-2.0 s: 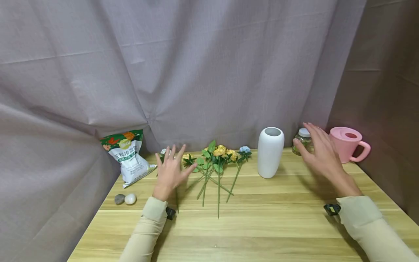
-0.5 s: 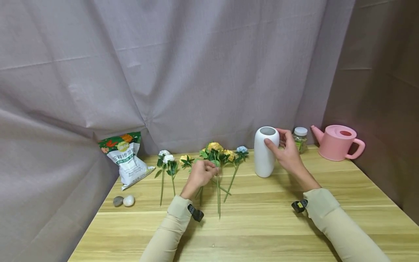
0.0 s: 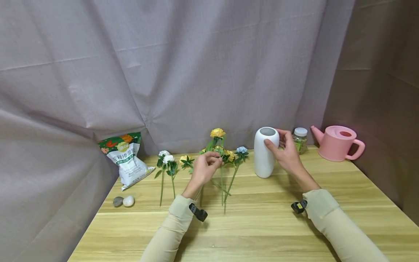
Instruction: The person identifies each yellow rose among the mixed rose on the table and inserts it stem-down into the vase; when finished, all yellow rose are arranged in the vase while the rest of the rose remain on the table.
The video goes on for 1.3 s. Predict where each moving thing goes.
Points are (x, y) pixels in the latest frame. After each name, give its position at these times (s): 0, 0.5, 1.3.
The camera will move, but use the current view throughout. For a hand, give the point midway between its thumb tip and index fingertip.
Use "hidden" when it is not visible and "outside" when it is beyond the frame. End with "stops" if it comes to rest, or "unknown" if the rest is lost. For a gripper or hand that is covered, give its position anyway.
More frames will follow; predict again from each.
yellow rose: (220, 156) (218, 119) (257, 103)
left hand: (228, 157) (229, 123) (264, 110)

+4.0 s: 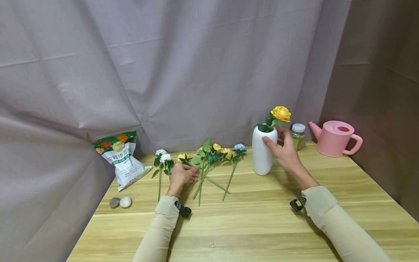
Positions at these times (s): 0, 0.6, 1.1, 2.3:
yellow rose: (198, 170) (197, 165) (204, 155) (226, 94)
left hand: (205, 168) (203, 161) (211, 151) (234, 93)

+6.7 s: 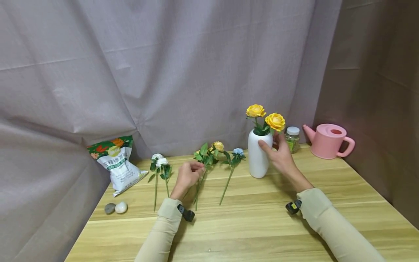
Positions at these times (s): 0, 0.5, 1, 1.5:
yellow rose: (206, 167) (201, 155) (218, 129) (225, 102)
left hand: (211, 167) (208, 157) (225, 133) (234, 106)

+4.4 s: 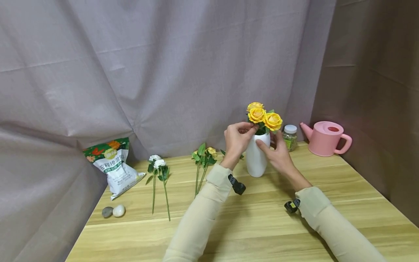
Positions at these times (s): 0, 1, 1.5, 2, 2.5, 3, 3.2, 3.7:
yellow rose: (206, 168) (206, 168) (204, 171) (205, 171) (205, 169) (206, 158) (206, 145) (206, 106)
left hand: (263, 126) (207, 160) (211, 171) (213, 173) (212, 171) (214, 160) (215, 149) (223, 116)

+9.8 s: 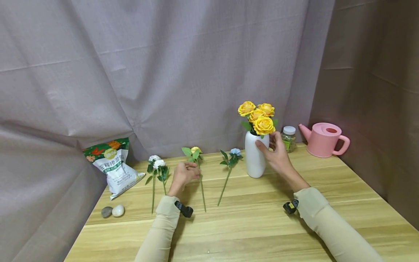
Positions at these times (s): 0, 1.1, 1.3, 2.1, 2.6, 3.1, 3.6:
yellow rose: (199, 170) (202, 107) (205, 102) (235, 117) (243, 123) (248, 129) (249, 129)
left hand: (206, 168) (214, 113) (218, 106) (246, 119) (251, 121) (253, 130) (253, 133)

